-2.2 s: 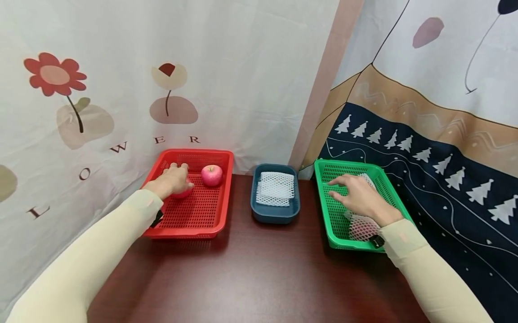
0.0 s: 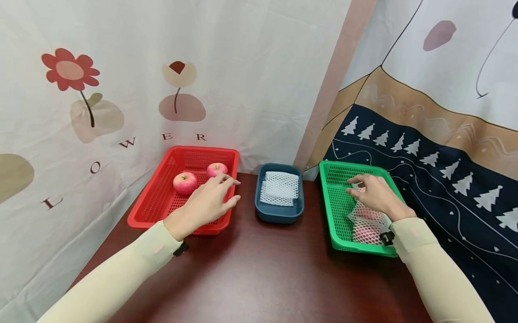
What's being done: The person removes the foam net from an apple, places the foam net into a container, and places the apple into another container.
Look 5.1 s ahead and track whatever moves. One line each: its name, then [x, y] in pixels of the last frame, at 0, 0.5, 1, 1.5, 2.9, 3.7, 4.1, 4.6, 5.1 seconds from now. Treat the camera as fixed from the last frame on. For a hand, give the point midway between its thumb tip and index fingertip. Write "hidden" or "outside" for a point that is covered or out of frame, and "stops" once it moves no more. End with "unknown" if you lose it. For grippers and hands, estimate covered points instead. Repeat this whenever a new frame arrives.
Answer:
left hand: [231, 193] [243, 200] [259, 206] [279, 212] [328, 224] [335, 222] unknown
right hand: [340, 187] [343, 186] [346, 185] [350, 183] [363, 184] [359, 188] [356, 197] stops

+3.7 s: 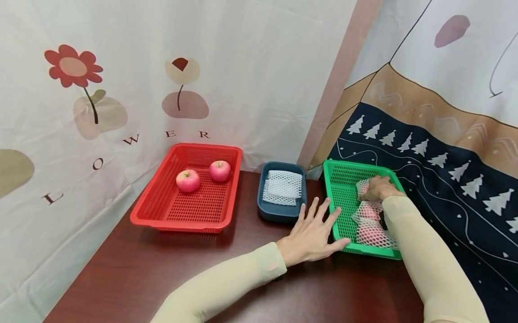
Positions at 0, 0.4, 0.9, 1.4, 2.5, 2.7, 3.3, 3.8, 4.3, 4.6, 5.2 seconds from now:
pink-yellow apple: [366, 189] [365, 190] [366, 191] [365, 190] [368, 182] [367, 178] [358, 177] [351, 176] [345, 176] [342, 177] [337, 179]
white foam net sleeve: [363, 188] [363, 189] [363, 190] [363, 190] [366, 182] [365, 178] [356, 176] [349, 175] [342, 175] [340, 176] [334, 177]
right hand: [364, 189] [361, 197] [362, 197] [362, 194] [366, 180] [363, 179] [352, 177] [344, 177] [338, 176] [336, 175] [329, 178]

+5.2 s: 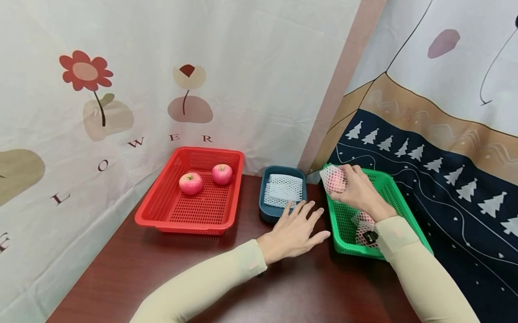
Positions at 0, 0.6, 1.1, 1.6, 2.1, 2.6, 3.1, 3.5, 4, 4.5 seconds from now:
pink-yellow apple: [337, 181] [332, 185] [326, 191] [318, 199] [309, 209] [300, 223] [289, 238] [285, 244] stops
white foam net sleeve: [333, 179] [328, 183] [322, 189] [315, 197] [306, 208] [296, 221] [286, 236] [281, 243] stops
left hand: [319, 221] [308, 219] [298, 218] [286, 217] [276, 219] [271, 224] [265, 227] [262, 230] [261, 232] [258, 233]
right hand: [329, 180] [324, 184] [317, 189] [309, 198] [299, 210] [290, 223] [279, 237] [276, 242] stops

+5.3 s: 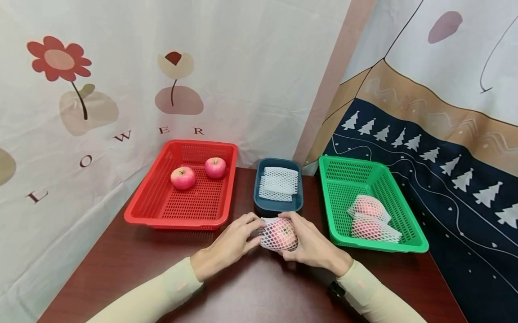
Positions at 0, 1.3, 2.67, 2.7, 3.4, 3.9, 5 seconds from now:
pink-yellow apple: [282, 234] [273, 236] [264, 224] [263, 223] [259, 221] [257, 217] [255, 213]
white foam net sleeve: [278, 234] [282, 235] [285, 229] [286, 229] [291, 211] [283, 181] [274, 187]
left hand: [258, 232] [272, 240] [264, 224] [264, 224] [260, 222] [257, 218] [256, 216]
right hand: [272, 234] [271, 230] [284, 226] [285, 225] [292, 207] [286, 177] [272, 192]

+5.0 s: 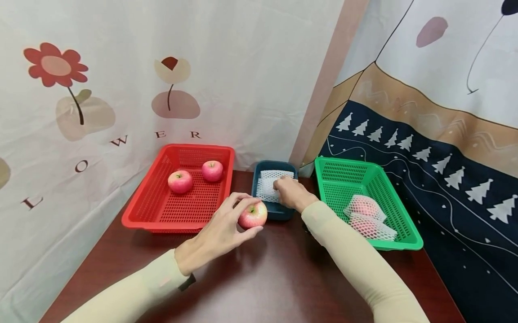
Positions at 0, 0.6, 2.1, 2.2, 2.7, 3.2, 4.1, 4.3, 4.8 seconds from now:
pink-yellow apple: [253, 214] [249, 208] [224, 184] [222, 182] [216, 175] [213, 174] [206, 181] [205, 183] [203, 186]
left hand: [254, 216] [250, 209] [222, 183] [219, 182] [213, 175] [210, 174] [203, 178] [203, 180] [201, 185]
right hand: [270, 194] [267, 202] [271, 197] [273, 197] [287, 194] [296, 193] [310, 190] [314, 190] [320, 188]

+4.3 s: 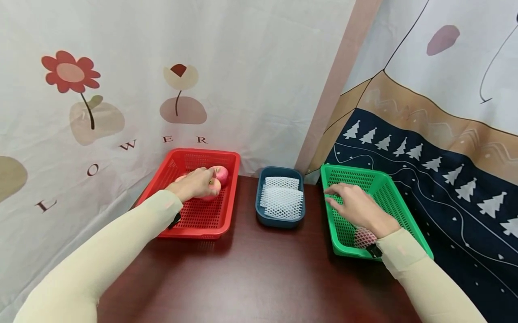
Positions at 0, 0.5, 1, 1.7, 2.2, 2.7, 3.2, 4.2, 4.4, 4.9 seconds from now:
left hand: [208, 185] [207, 189] [211, 180] [229, 184] [249, 195] [269, 207] [287, 218] [327, 227] [331, 227] [336, 225]
right hand: [319, 197] [325, 195] [332, 194] [339, 195] [346, 196] [354, 200] [356, 206] [356, 213] stops

